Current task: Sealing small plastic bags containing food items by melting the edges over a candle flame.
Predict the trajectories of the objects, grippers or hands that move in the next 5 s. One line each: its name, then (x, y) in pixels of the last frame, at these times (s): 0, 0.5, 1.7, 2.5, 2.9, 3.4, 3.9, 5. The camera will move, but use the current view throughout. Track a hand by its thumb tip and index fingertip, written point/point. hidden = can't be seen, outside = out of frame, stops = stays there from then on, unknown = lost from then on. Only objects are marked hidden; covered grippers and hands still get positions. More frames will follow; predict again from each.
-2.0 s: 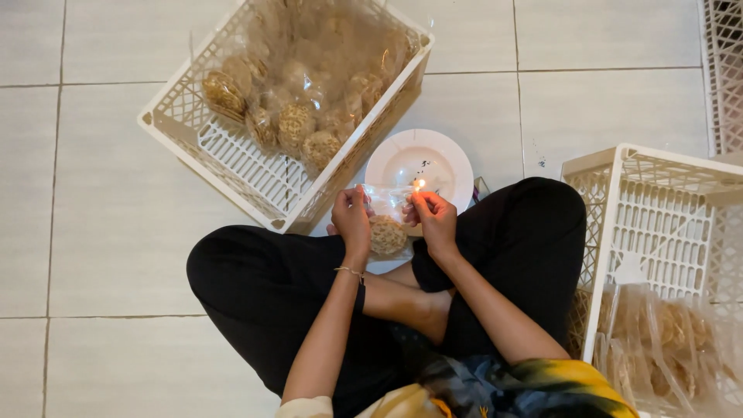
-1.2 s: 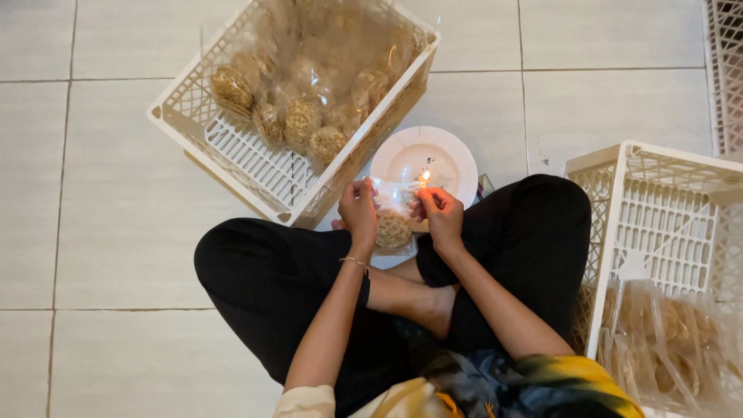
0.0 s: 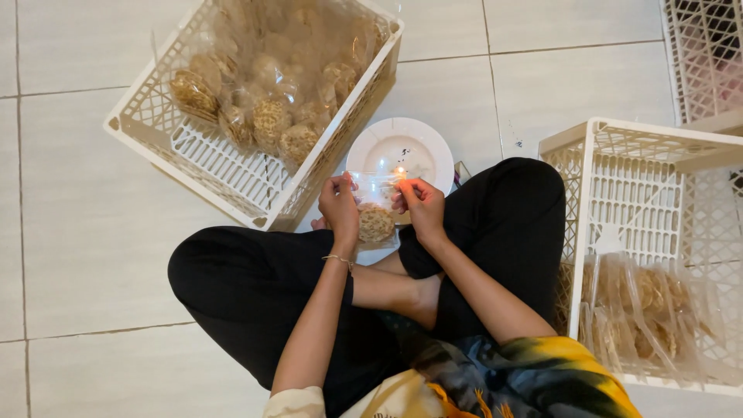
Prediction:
small clear plastic bag of round crackers: (375, 216) (377, 216) (371, 216) (372, 219) (385, 218) (386, 224) stops
left hand: (344, 176)/(350, 184) (345, 175)/(350, 184) (342, 186)/(347, 193) (349, 185)/(355, 195) (379, 201)/(378, 189) (387, 209)/(384, 209) (389, 212)/(388, 213) (388, 210)/(389, 212)
right hand: (402, 183)/(396, 188) (404, 184)/(398, 188) (390, 194)/(389, 190) (387, 198)/(391, 202) (383, 206)/(386, 202) (381, 212)/(385, 200) (394, 211)/(388, 196) (396, 210)/(391, 205)

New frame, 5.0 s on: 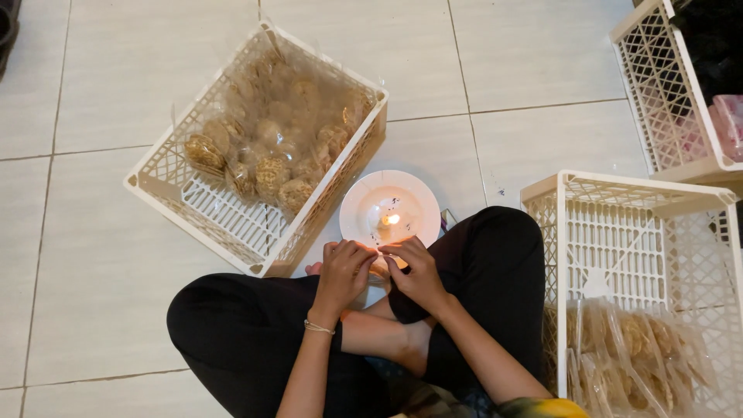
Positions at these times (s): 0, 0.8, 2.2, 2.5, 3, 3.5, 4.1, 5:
left hand: (378, 256)/(379, 258) (378, 249)/(376, 250) (377, 251)/(375, 253) (375, 253)/(375, 256) (374, 258)/(372, 258) (374, 258)/(373, 257) (378, 262)/(378, 260) (359, 243)/(359, 233)
right hand: (385, 255)/(380, 251) (380, 252)/(381, 250) (388, 251)/(382, 242) (388, 253)/(382, 248) (389, 253)/(388, 249) (388, 253)/(385, 258) (392, 263)/(386, 263) (416, 244)/(408, 250)

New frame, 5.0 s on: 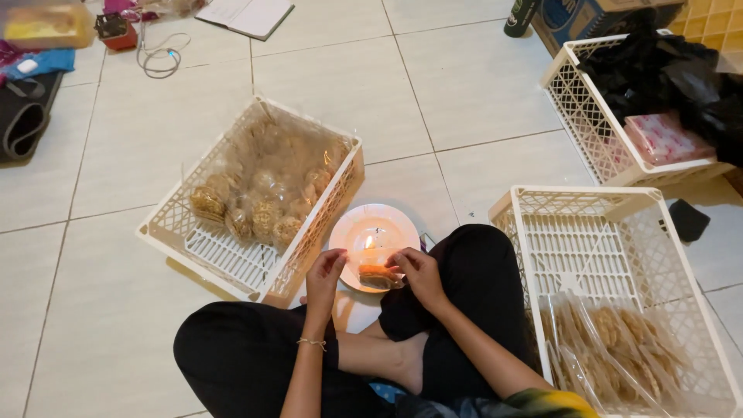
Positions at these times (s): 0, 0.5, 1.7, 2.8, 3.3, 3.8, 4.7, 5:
small clear plastic bag of round crackers: (375, 273) (368, 278) (368, 297) (360, 291) (349, 279) stops
left hand: (346, 256)/(346, 249) (331, 251)/(337, 255) (334, 263)/(341, 269) (333, 259)/(335, 263) (324, 251)/(326, 256) (325, 250)/(330, 256) (331, 248)/(332, 255) (331, 248)/(332, 255)
right hand: (395, 254)/(389, 260) (385, 258)/(380, 265) (388, 261)/(381, 271) (381, 263)/(375, 273) (372, 260)/(364, 269) (373, 259)/(366, 267) stops

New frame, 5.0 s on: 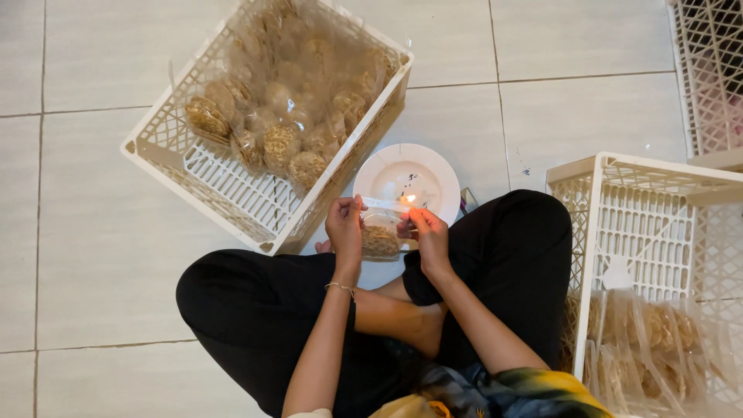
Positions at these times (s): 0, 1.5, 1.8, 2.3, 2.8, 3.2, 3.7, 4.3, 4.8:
small clear plastic bag of round crackers: (380, 235) (379, 238) (381, 247) (386, 255) (395, 253) stops
left hand: (358, 197)/(359, 206) (356, 199)/(358, 207) (356, 210)/(358, 216) (363, 218)/(365, 225) (380, 212)/(380, 220) (378, 214)/(378, 221) (379, 220)/(379, 228) (374, 222)/(373, 231) (383, 222)/(380, 215)
right hand: (413, 210)/(402, 219) (409, 214)/(399, 220) (409, 215)/(404, 219) (402, 226)/(404, 221) (409, 233)/(414, 218) (416, 232)/(422, 215) (415, 235)/(419, 224) (413, 231)/(414, 229) (406, 237)/(408, 236)

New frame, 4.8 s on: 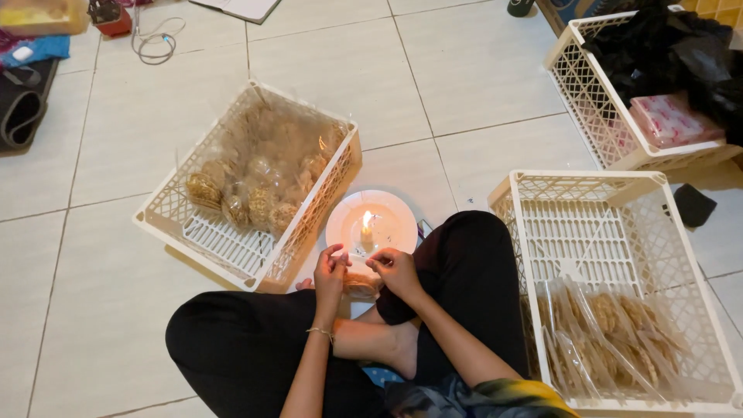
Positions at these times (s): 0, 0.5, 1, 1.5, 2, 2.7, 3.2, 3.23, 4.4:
small clear plastic bag of round crackers: (361, 281) (359, 283) (355, 282) (352, 276) (353, 272) (355, 265) (355, 263) stops
left hand: (346, 252)/(344, 247) (343, 251)/(347, 252) (337, 251)/(340, 251) (330, 247)/(332, 245) (331, 243)/(334, 243) (332, 239)/(336, 244) (331, 234)/(335, 238) stops
right hand: (367, 262)/(369, 262) (366, 266)/(366, 265) (366, 265)/(367, 265) (370, 257)/(366, 260) (379, 251)/(371, 256) (380, 244)/(375, 252) (380, 240)/(374, 247) (380, 241)/(374, 247) (378, 234)/(373, 243)

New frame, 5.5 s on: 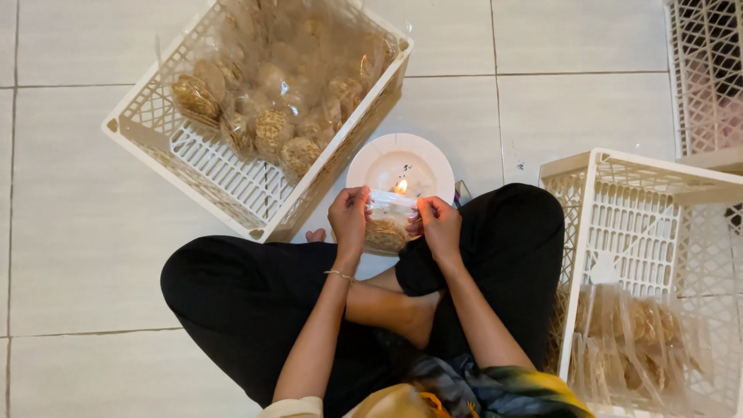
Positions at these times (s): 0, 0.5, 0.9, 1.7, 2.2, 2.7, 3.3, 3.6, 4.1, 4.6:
small clear plastic bag of round crackers: (387, 226) (378, 232) (377, 236) (393, 259) (385, 259) (381, 255) (385, 257) (390, 261) (394, 253) (386, 249)
left hand: (364, 190)/(368, 192) (356, 194)/(360, 200) (364, 202)/(368, 207) (387, 231)/(387, 232) (377, 230)/(378, 230) (372, 227)/(374, 227) (386, 234)/(388, 234) (385, 236)/(390, 234) (391, 237)/(390, 236) (375, 217)/(376, 222)
right hand: (420, 201)/(413, 211) (410, 214)/(406, 222) (404, 228)/(407, 219) (414, 249)/(411, 234) (405, 260)/(405, 239) (400, 249)/(405, 244) (398, 254)/(400, 245) (400, 251)/(403, 247) (404, 244)/(404, 240) (418, 227)/(415, 230)

